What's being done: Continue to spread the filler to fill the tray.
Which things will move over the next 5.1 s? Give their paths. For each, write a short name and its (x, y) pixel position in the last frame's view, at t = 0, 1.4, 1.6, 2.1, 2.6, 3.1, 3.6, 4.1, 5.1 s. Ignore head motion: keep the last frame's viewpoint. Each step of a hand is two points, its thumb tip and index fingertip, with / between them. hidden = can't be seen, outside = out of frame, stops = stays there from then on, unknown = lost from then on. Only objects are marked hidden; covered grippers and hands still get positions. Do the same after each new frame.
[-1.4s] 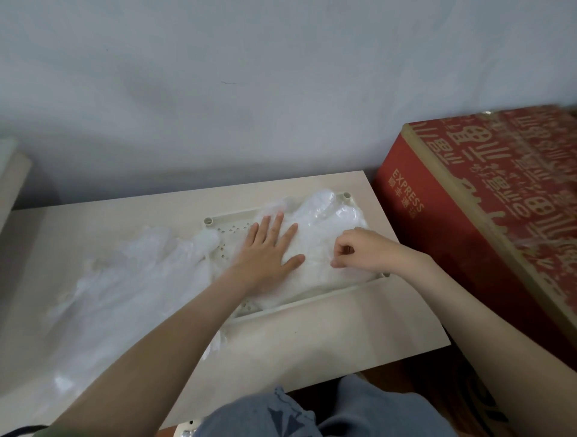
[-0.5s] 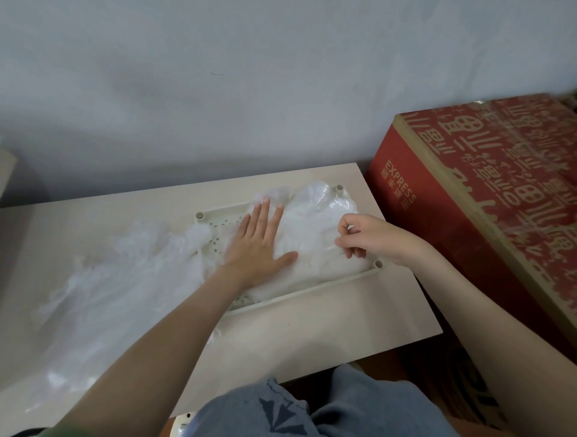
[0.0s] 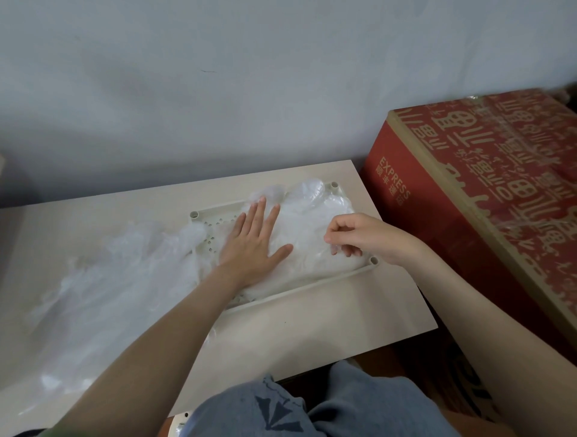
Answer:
clear plastic glove: hidden hidden hidden (127, 303) (132, 305) (211, 260) (266, 247) (283, 240) (293, 238)
left hand: (290, 244)/(273, 202) (290, 246)/(273, 204) (284, 235)/(271, 201) (173, 267)/(152, 252) (117, 304)/(112, 309) (224, 246)/(229, 237) (236, 219)/(224, 209) (243, 222)/(242, 227) (274, 246)/(262, 213)
right hand: (326, 239)/(331, 243) (309, 244)/(322, 214) (309, 243)/(321, 212) (264, 255)/(262, 226) (202, 284)/(204, 268) (201, 225)/(177, 241) (277, 225)/(271, 225) (309, 221)/(314, 220) (325, 224)/(330, 196)

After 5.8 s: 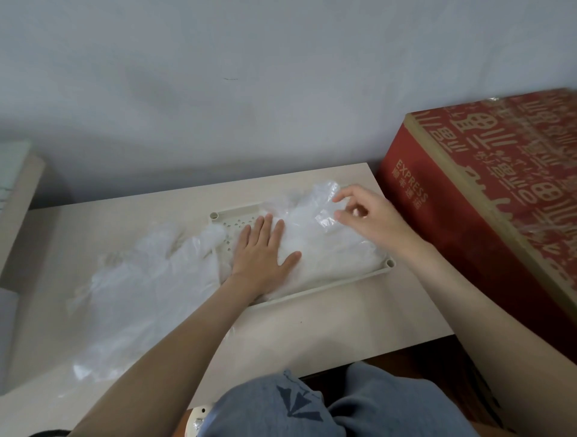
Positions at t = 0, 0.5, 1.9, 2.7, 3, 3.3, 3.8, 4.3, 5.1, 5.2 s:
clear plastic glove: hidden hidden hidden (162, 305) (149, 277) (226, 266) (286, 247) (296, 239) (308, 241) (309, 240)
left hand: (296, 249)/(278, 216) (296, 250)/(278, 216) (268, 247)/(279, 224) (130, 301)/(130, 303) (145, 248)/(144, 253) (214, 231)/(230, 238) (261, 228)/(265, 236) (247, 238)/(251, 240) (286, 251)/(280, 216) (288, 250)/(281, 215)
right hand: (333, 213)/(332, 201) (329, 253)/(309, 219) (304, 254)/(308, 223) (203, 274)/(199, 263) (158, 248)/(177, 271) (222, 225)/(211, 225) (292, 225)/(284, 213) (309, 216)/(312, 210) (322, 209)/(330, 201) (331, 197)/(341, 186)

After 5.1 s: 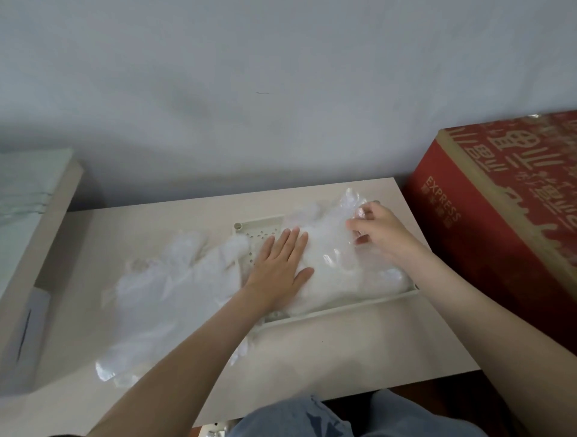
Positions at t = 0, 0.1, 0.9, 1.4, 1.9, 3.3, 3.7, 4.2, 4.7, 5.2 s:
clear plastic glove: (332, 257) (333, 256) (330, 259) (332, 258) (334, 259) (348, 258) (331, 257) stops
left hand: (309, 266)/(303, 229) (311, 266)/(304, 229) (317, 255)/(306, 232) (317, 255)/(306, 231) (322, 256)/(310, 228) (335, 258)/(319, 224) (324, 250)/(314, 229) (306, 245)/(307, 235) (187, 297)/(172, 272) (309, 282)/(302, 237)
right hand: (347, 225)/(356, 217) (358, 213)/(368, 202) (353, 251)/(358, 256) (346, 260)/(350, 246) (350, 270)/(356, 271) (394, 254)/(385, 241) (329, 255)/(337, 226) (347, 243)/(353, 225) (300, 272)/(303, 251) (327, 272)/(319, 240)

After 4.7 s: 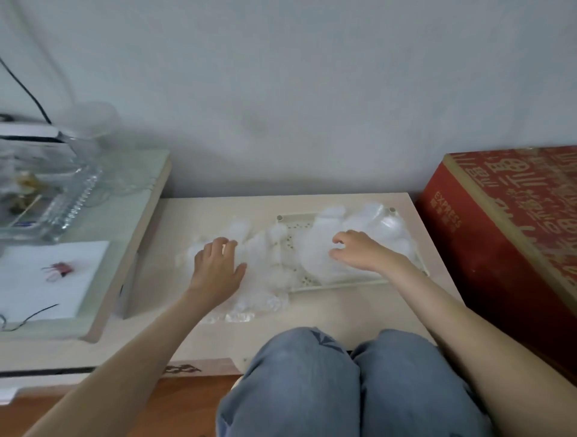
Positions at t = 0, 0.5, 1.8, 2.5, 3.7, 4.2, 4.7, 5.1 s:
clear plastic glove: (352, 243) (352, 243) (357, 249) (357, 246) (368, 246) (355, 241) stops
left hand: (242, 262)/(232, 244) (335, 263)/(331, 229) (343, 239)/(336, 228) (343, 237)/(344, 225) (349, 245)/(341, 229) (350, 251)/(345, 229) (330, 238)/(325, 221) (255, 277)/(240, 249)
right hand: (330, 249)/(332, 237) (350, 257)/(344, 233) (375, 214)/(373, 216) (365, 209)/(371, 200) (401, 266)/(395, 264) (356, 245)/(353, 227) (355, 251)/(358, 228) (331, 260)/(314, 244)

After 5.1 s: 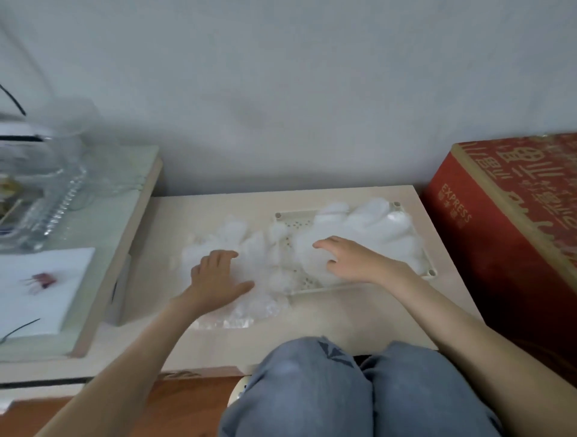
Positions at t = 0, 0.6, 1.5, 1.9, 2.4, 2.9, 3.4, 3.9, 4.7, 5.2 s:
clear plastic glove: (233, 275) (233, 271) (348, 229) (369, 239) (368, 248) (365, 243) (368, 249) (381, 245) (361, 250) (356, 244)
left hand: (251, 280)/(235, 250) (227, 244)/(226, 249) (330, 204)/(321, 219) (348, 218)/(343, 230) (348, 222)/(344, 225) (343, 209)/(337, 220) (354, 221)/(345, 230) (367, 223)/(368, 227) (347, 221)/(343, 219) (334, 225)/(329, 202)
right hand: (331, 261)/(313, 243) (288, 265)/(290, 272) (362, 226)/(357, 209) (379, 231)/(374, 206) (399, 219)/(382, 216) (392, 237)/(384, 230) (402, 264)/(386, 240) (419, 216)/(396, 221) (380, 223)/(379, 208) (363, 217)/(367, 202)

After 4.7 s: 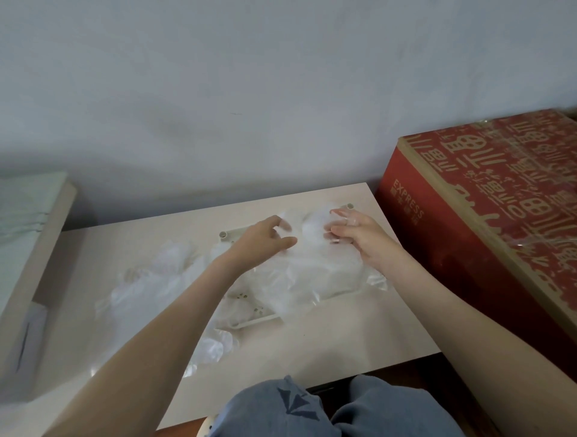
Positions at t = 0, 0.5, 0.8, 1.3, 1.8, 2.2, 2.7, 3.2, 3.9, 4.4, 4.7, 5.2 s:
clear plastic glove: (311, 266) (307, 257) (310, 256) (314, 254) (313, 256) (317, 255) (315, 255) (306, 259) (306, 259) (306, 259) hidden hidden
clear plastic glove: hidden hidden hidden hidden hidden hidden hidden (161, 307) (167, 316) (190, 274) (263, 262) (298, 264)
left hand: (295, 235)/(291, 232) (283, 239)/(275, 214) (295, 264)/(289, 243) (302, 264)/(291, 232) (300, 264)/(289, 231) (301, 267)/(292, 233) (303, 264)/(290, 238) (282, 259)/(277, 232) (166, 319)/(155, 308) (188, 258)/(182, 267) (259, 254)/(265, 249) (282, 236)/(281, 246)
right hand: (332, 231)/(330, 214) (316, 225)/(318, 208) (321, 223)/(322, 206) (328, 214)/(332, 193) (345, 240)/(342, 242) (378, 243)/(376, 227) (340, 274)/(336, 248) (330, 253)/(333, 251) (241, 288)/(239, 275) (207, 272)/(211, 285) (249, 244)/(242, 238) (305, 250)/(296, 240)

